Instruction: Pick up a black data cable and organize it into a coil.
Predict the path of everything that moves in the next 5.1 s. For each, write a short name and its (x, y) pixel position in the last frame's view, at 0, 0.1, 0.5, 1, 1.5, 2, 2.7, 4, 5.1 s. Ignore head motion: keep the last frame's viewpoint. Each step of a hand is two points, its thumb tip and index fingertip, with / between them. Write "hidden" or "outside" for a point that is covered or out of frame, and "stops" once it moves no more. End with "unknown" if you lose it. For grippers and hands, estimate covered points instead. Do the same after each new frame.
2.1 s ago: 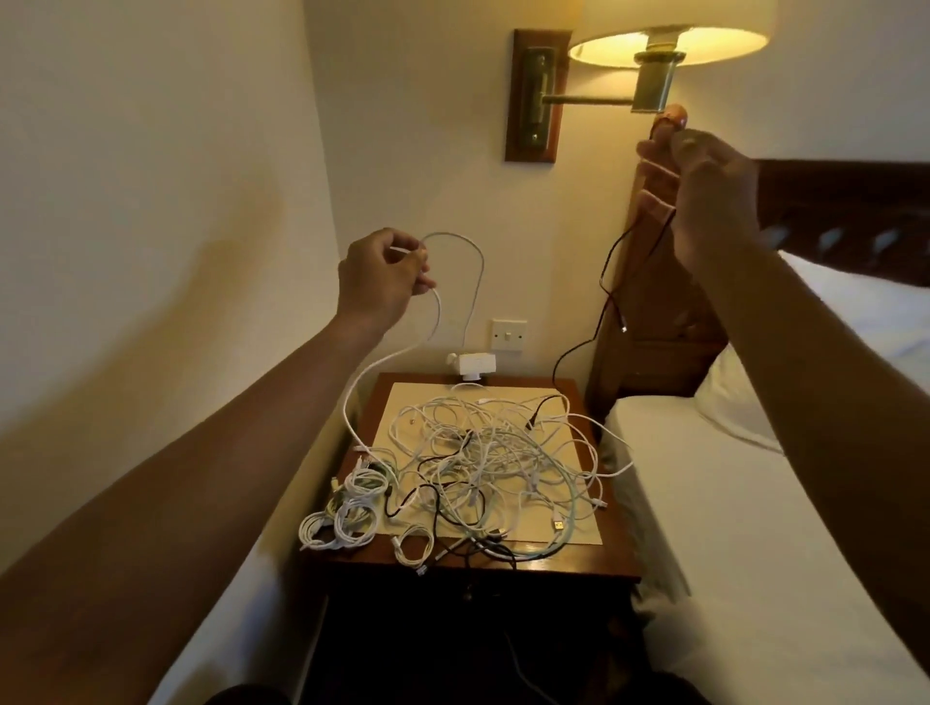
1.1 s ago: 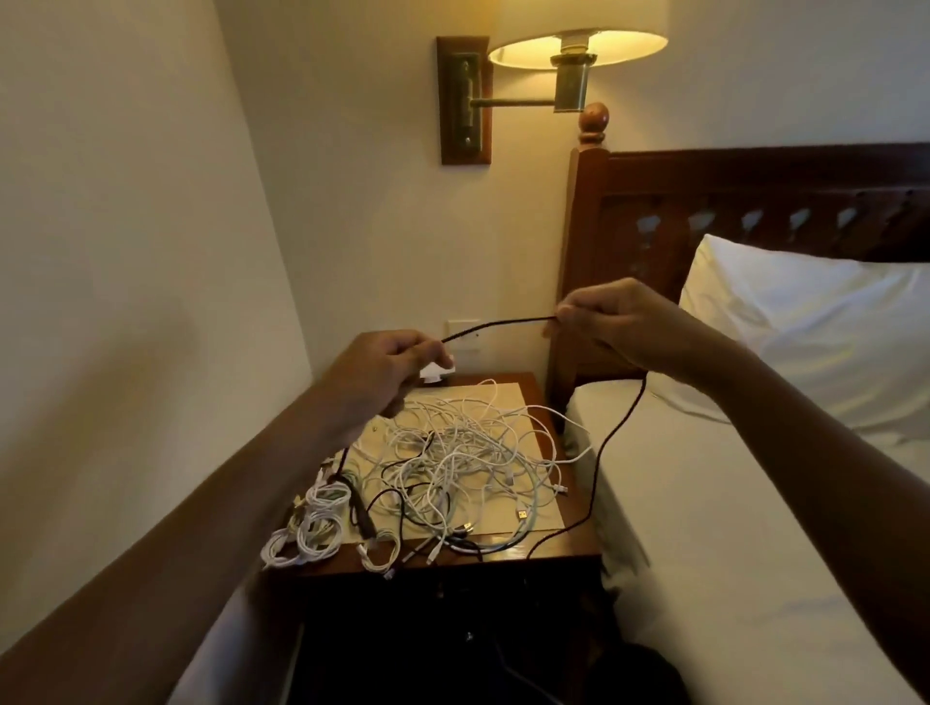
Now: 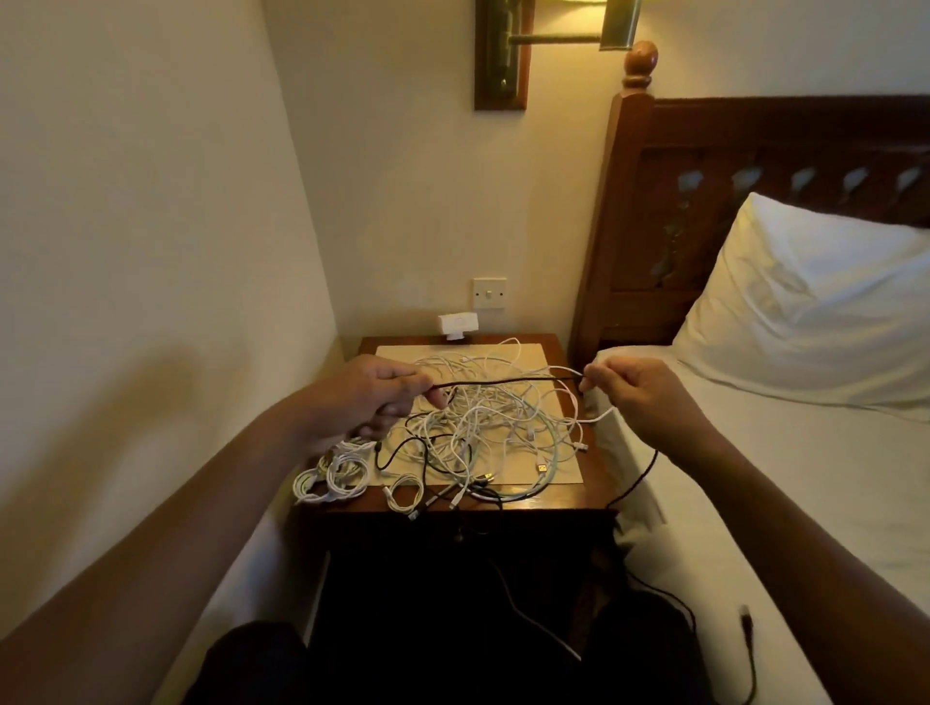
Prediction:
black data cable: (567, 392) (555, 410) (523, 419) (541, 423) (565, 444) (479, 439) (461, 400) (401, 394) (398, 395)
left hand: (432, 379)/(442, 407) (433, 391)/(448, 414) (475, 407)/(477, 423) (417, 429)/(428, 455) (347, 379)/(361, 392) (450, 450)/(468, 467) (433, 426)/(475, 438) (283, 360)/(289, 389) (250, 333)/(256, 356)
right hand: (590, 362)/(580, 388) (579, 403)/(569, 423) (505, 391)/(494, 403) (559, 415)/(544, 418) (643, 482)/(636, 473) (507, 420)/(491, 433) (464, 352)/(467, 364) (551, 418)/(528, 419) (634, 485)/(621, 481)

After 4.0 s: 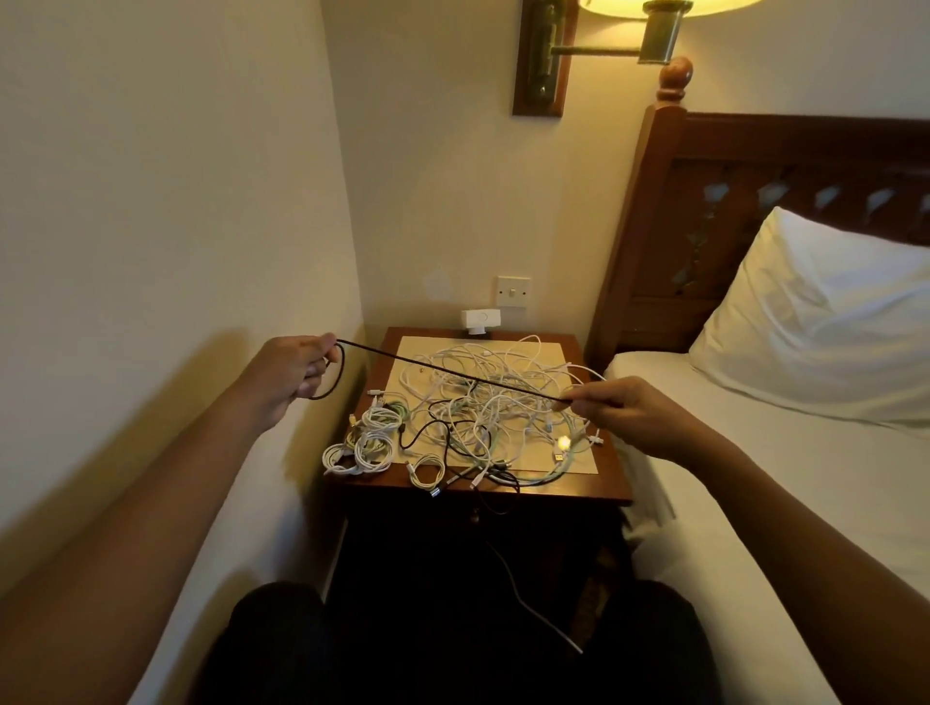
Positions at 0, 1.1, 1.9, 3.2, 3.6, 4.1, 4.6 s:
black data cable: (436, 371) (431, 373) (441, 381) (401, 369) (444, 386) (453, 416) (428, 421)
left hand: (329, 334)/(333, 361) (303, 306)/(309, 326) (421, 330)/(447, 338) (316, 335)/(324, 348) (340, 377)/(349, 397) (453, 376)/(461, 401) (428, 380)/(449, 380)
right hand: (575, 401)/(553, 401) (647, 475)/(634, 472) (470, 448)/(458, 461) (574, 428)/(559, 439) (626, 379)/(609, 419) (469, 440)/(457, 423) (417, 487)/(426, 506)

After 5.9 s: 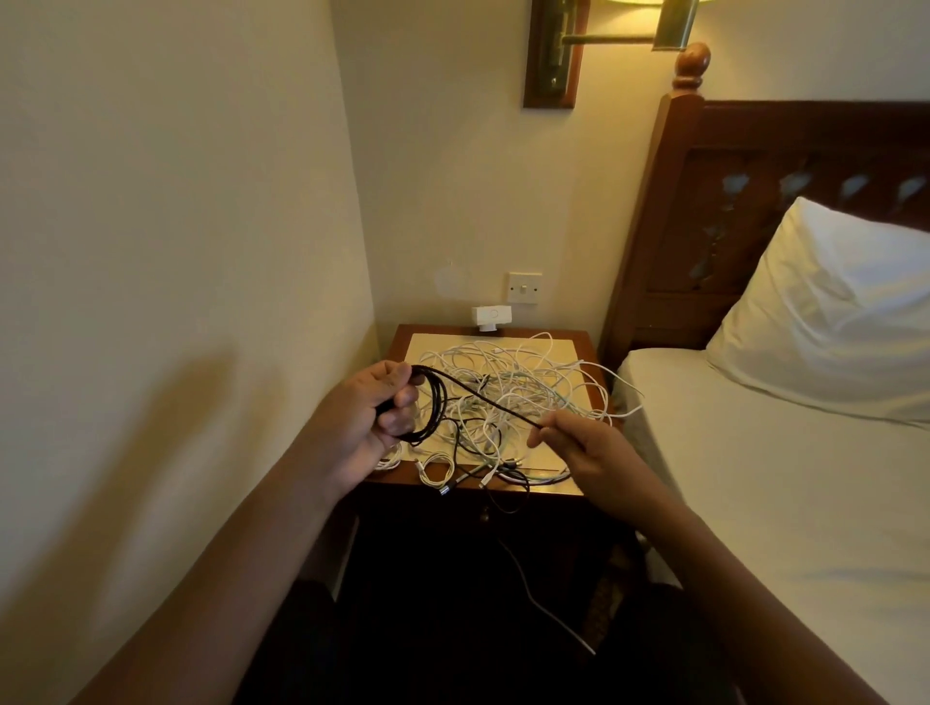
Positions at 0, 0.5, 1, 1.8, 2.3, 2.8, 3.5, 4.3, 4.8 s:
black data cable: (426, 403) (480, 410) (469, 433) (467, 421) (490, 425) (482, 433) (488, 456) (496, 464) (496, 471)
left hand: (408, 367)/(409, 384) (461, 379)/(478, 390) (468, 403)/(475, 421) (444, 392)/(458, 403) (466, 400)/(488, 410) (470, 403)/(482, 407) (460, 399)/(484, 453) (489, 410)/(505, 455) (500, 429)/(500, 454)
right hand: (547, 430)/(528, 440) (514, 409)/(492, 406) (487, 450)/(474, 451) (523, 466)/(514, 451) (530, 439)/(520, 426) (538, 455)/(525, 448) (521, 449)/(524, 428) (521, 404)/(518, 412) (500, 470)/(513, 449)

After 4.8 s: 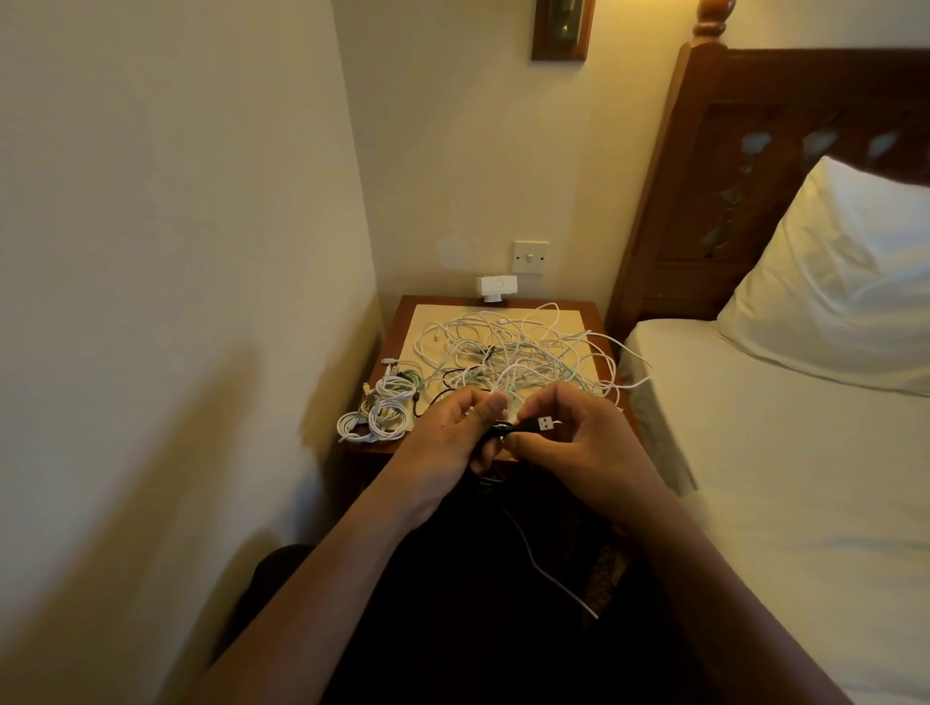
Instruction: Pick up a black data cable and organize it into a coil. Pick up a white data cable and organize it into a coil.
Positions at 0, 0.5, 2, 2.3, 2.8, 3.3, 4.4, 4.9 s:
black data cable: (503, 440) (495, 446) (489, 466) (496, 454) (490, 473) (491, 490) (481, 437) (391, 335)
left hand: (507, 398)/(507, 423) (487, 435)/(498, 419) (484, 454)/(500, 438) (479, 454)/(491, 427) (467, 451)/(495, 442) (480, 482)/(487, 483) (465, 436)/(465, 420) (387, 334)/(382, 327)
right hand: (508, 439)/(521, 418) (539, 435)/(547, 416) (512, 452)/(500, 445) (527, 454)/(508, 441) (521, 457)/(510, 450) (512, 481)/(505, 465) (502, 425)/(494, 413) (529, 380)/(522, 368)

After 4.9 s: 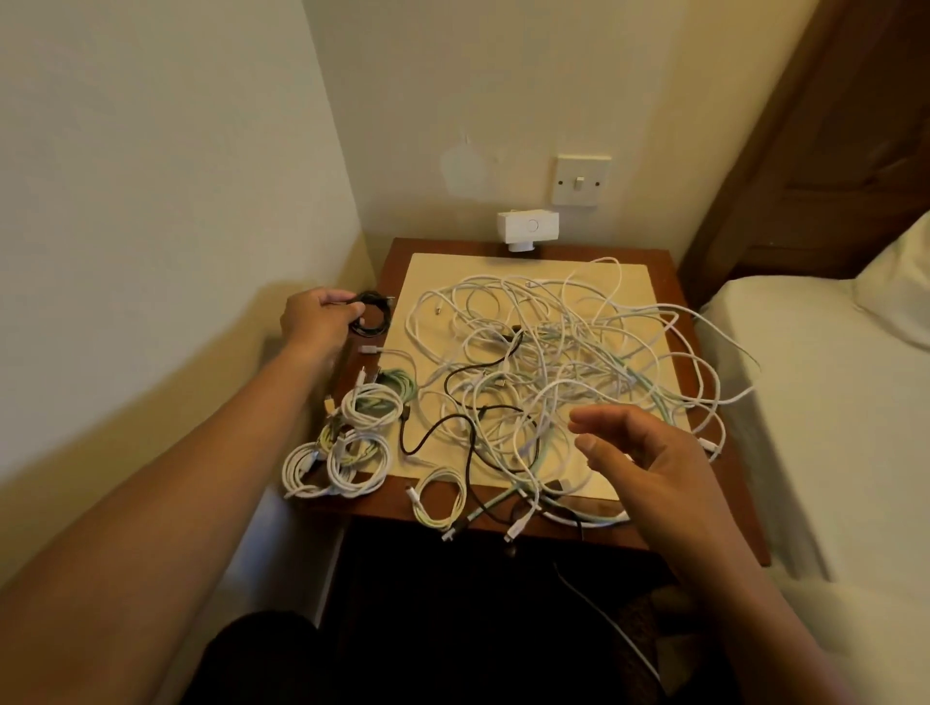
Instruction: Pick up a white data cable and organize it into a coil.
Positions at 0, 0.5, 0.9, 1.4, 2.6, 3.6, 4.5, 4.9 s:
black data cable: (368, 313) (384, 321) (381, 329) stops
white data cable: hidden hidden (473, 307) outside (380, 292) (480, 180) (857, 395) (901, 667)
left hand: (361, 312)/(354, 301) (373, 302)/(364, 299) (310, 280)/(323, 275) (277, 169)/(286, 125) outside (268, 243)/(311, 204) (446, 178)/(451, 230) (729, 169)/(707, 205)
right hand: (586, 435)/(574, 416) (502, 356)/(484, 334) (462, 293)/(463, 298) outside (569, 366)/(536, 359) (555, 73)/(523, 64) outside/(915, 126) (904, 215)/(765, 271)

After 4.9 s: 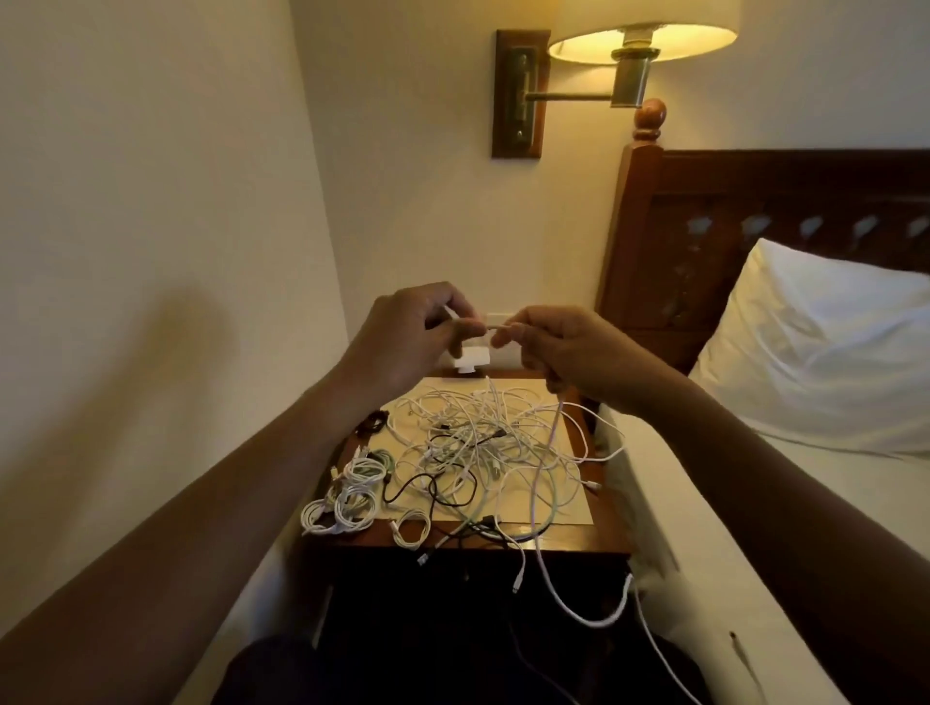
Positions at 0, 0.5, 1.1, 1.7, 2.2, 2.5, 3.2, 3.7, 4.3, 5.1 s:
white data cable: (549, 451) (547, 393) (535, 525) (456, 472) (446, 451) (470, 449) (468, 417) (428, 385) (476, 434) (445, 453)
left hand: (480, 324)/(477, 332) (350, 378)/(340, 393) (487, 403)/(473, 427) (407, 447)/(422, 466) (395, 455)/(414, 471) (416, 434)/(447, 431) (378, 425)/(385, 455) (320, 325)/(332, 344) (422, 398)/(451, 407) (415, 435)/(437, 478)
right hand: (513, 332)/(497, 346) (662, 397)/(665, 416) (480, 471)/(469, 447) (458, 464)/(446, 466) (466, 454)/(452, 448) (493, 460)/(480, 463) (533, 409)/(525, 430) (608, 489)/(612, 517) (503, 452)/(487, 475) (482, 423)/(472, 433)

